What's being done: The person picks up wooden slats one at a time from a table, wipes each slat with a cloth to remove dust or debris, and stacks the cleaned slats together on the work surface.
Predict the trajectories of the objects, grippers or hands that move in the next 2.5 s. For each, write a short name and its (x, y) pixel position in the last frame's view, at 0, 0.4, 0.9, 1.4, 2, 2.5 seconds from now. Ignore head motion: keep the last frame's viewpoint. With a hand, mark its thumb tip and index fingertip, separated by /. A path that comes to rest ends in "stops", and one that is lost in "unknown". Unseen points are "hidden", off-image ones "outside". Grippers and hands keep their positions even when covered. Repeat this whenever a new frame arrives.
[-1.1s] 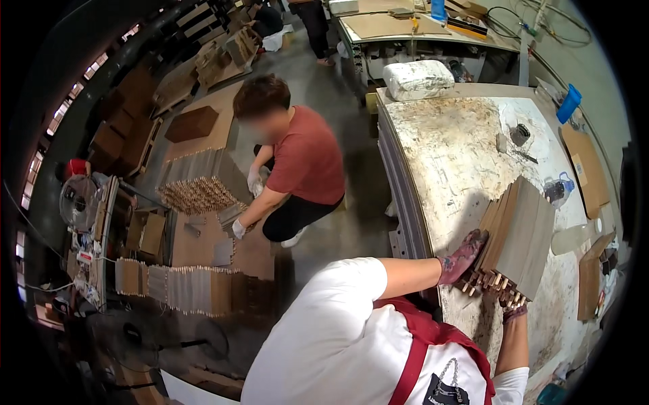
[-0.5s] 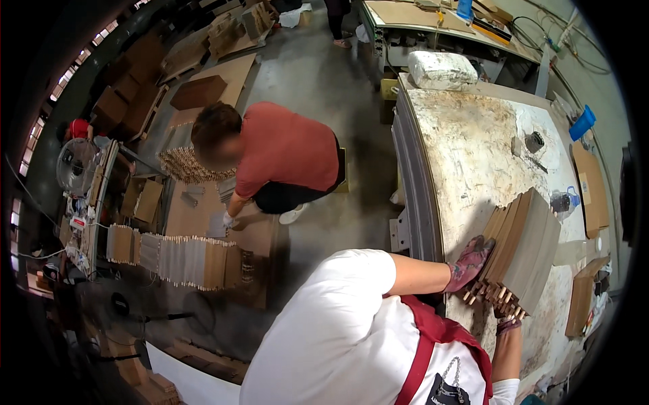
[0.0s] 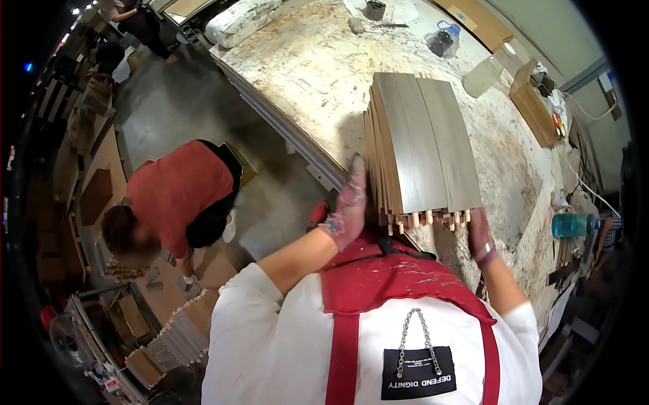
stack of grey wooden slats: (422, 148) (422, 148) (401, 144) (394, 138) (448, 171) (459, 177)
left hand: (363, 186)/(357, 160) (342, 171)/(346, 159) (349, 143)/(369, 147) (351, 176)/(361, 158) (388, 190)/(401, 190) (424, 97)/(437, 109)
right hand: (475, 208)/(488, 180) (507, 257)/(518, 242) (438, 126)/(418, 120) (428, 143)/(400, 140) (482, 151)/(459, 140) (475, 269)/(479, 257)

